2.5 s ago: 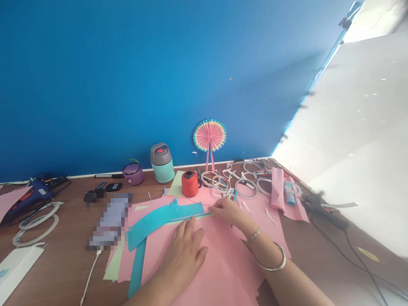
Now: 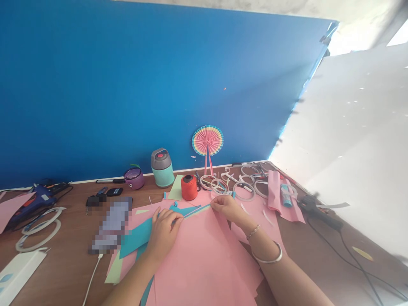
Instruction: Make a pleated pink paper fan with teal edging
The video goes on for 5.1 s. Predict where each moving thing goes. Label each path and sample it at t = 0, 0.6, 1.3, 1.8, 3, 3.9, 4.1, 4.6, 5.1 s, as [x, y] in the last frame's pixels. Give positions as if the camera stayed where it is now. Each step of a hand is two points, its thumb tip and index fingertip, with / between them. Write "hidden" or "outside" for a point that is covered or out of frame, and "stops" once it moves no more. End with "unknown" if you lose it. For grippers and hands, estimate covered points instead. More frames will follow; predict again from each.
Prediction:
pink paper sheet with teal edging: [199, 244] [198, 240] [204, 231] [187, 213] [193, 250] stops
white double-sided tape roll: [219, 186] [219, 186] hidden hidden [219, 186] [201, 206] [200, 209] [198, 201] [198, 204]
left hand: [179, 218]/[182, 223] [178, 216]/[181, 220] [182, 213]/[182, 204] [180, 229]/[179, 234] [192, 249]/[200, 238] [194, 208]/[196, 197] [194, 211]/[196, 210] [193, 211]/[188, 201] [183, 207]/[186, 207]
right hand: [213, 204]/[214, 210] [215, 196]/[214, 195] [218, 194]/[214, 196] [211, 207]/[206, 203] [221, 196]/[215, 194] [211, 205]/[202, 206] [209, 204]/[202, 199] [197, 217]/[195, 224] [199, 219]/[198, 227]

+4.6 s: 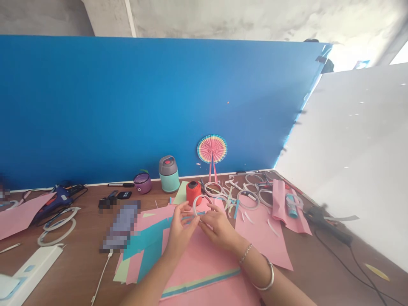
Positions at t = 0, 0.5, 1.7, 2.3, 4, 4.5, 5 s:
white double-sided tape roll: [202, 207] [202, 209] [218, 209] [218, 207] [218, 208] [227, 199] [246, 194]
strip of white double-sided tape: hidden hidden [191, 222] [191, 222] [191, 222] [190, 210] [177, 214]
left hand: [197, 216]/[192, 206] [188, 212]/[191, 212] [164, 224]/[164, 229] [163, 225]/[163, 231] [162, 225]/[162, 230] [160, 217]/[161, 221] [148, 214]/[151, 215]
right hand: [201, 222]/[199, 229] [203, 224]/[202, 232] [226, 217]/[230, 224] [228, 217]/[229, 226] [225, 216]/[227, 225] [224, 202]/[217, 205] [234, 193]/[230, 193]

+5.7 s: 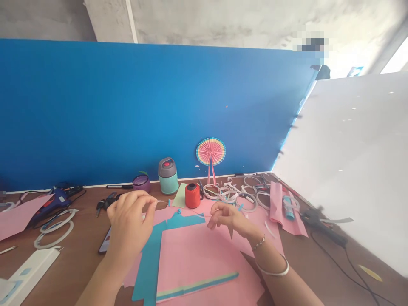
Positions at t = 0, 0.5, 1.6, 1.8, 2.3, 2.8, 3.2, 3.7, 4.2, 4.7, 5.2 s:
strip of white double-sided tape: [183, 210] [188, 219] [187, 223] [188, 225] [189, 228] stops
left hand: [153, 202]/[155, 205] [162, 219]/[162, 224] [160, 225]/[154, 218] [160, 230]/[155, 222] [158, 234]/[158, 226] [157, 234]/[159, 226] stops
right hand: [212, 219]/[212, 216] [217, 217]/[215, 218] [215, 220]/[215, 221] [217, 221]/[216, 222] [218, 223]/[214, 213] stops

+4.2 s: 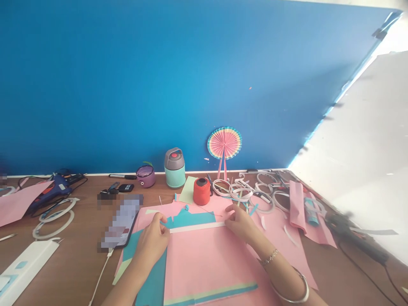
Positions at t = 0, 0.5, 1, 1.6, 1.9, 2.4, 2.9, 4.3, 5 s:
pink paper sheet with teal edging: [205, 261] [205, 261] [205, 261] [205, 261] [205, 261] [205, 261] [205, 261] [202, 254] [204, 273]
left hand: [161, 233]/[165, 226] [162, 232]/[166, 226] [162, 233]/[166, 226] [162, 233]/[167, 226] [162, 233]/[168, 226] [164, 233]/[167, 228] [163, 233]/[166, 228] [173, 232]/[171, 208] [190, 228]/[187, 235]
right hand: [231, 224]/[226, 214] [231, 223]/[227, 213] [231, 224]/[227, 213] [231, 224]/[227, 213] [231, 225]/[227, 212] [232, 223]/[227, 211] [237, 216]/[234, 212] [227, 225]/[218, 222] [210, 233]/[205, 238]

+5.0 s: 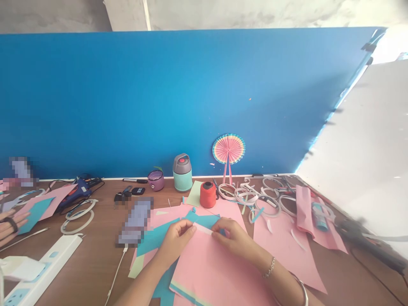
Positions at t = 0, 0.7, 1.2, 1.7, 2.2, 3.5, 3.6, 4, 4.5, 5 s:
pink paper sheet with teal edging: [212, 268] [214, 272] [214, 273] [215, 276] [214, 274] [216, 281] stops
strip of white double-sided tape: [209, 231] [204, 233] [201, 228] [202, 229] [202, 231] hidden hidden hidden [202, 229] [235, 213]
left hand: [198, 227]/[195, 234] [202, 233]/[200, 231] [202, 232]/[201, 236] [200, 235]/[202, 240] [199, 234]/[199, 239] [199, 235]/[203, 242] [200, 235]/[204, 242] [200, 235]/[203, 241] [200, 231]/[201, 239] [201, 236]/[204, 242]
right hand: [216, 233]/[212, 238] [209, 233]/[207, 240] [207, 231]/[202, 233] [208, 233]/[201, 235] [210, 232]/[207, 238] [207, 233]/[205, 241] [207, 234]/[205, 240] [207, 234]/[204, 239] [210, 227]/[205, 230] [207, 234]/[202, 236]

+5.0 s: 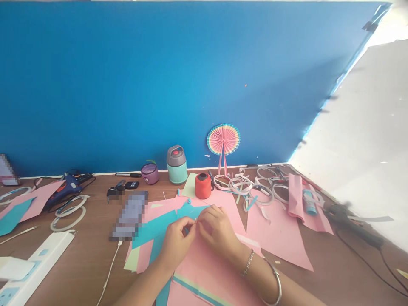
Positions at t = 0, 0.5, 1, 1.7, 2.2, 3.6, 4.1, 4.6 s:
pink paper sheet with teal edging: [211, 265] [213, 233] [206, 245] [200, 252] [200, 248] [213, 245] [216, 248] [217, 252]
strip of white double-sided tape: [229, 202] [255, 190] [259, 188] hidden hidden hidden hidden hidden
left hand: [195, 226]/[199, 231] [181, 211]/[181, 216] [179, 213]/[180, 209] [177, 219]/[180, 211] [175, 219]/[179, 210] [182, 225]/[182, 214] [183, 229]/[186, 214] [180, 230]/[186, 224]
right hand: [202, 224]/[197, 226] [277, 181]/[278, 183] [266, 183]/[276, 172] [219, 214]/[212, 217] [214, 223]/[210, 224] [248, 200]/[237, 197] [235, 195]/[232, 194] [235, 194]/[233, 196]

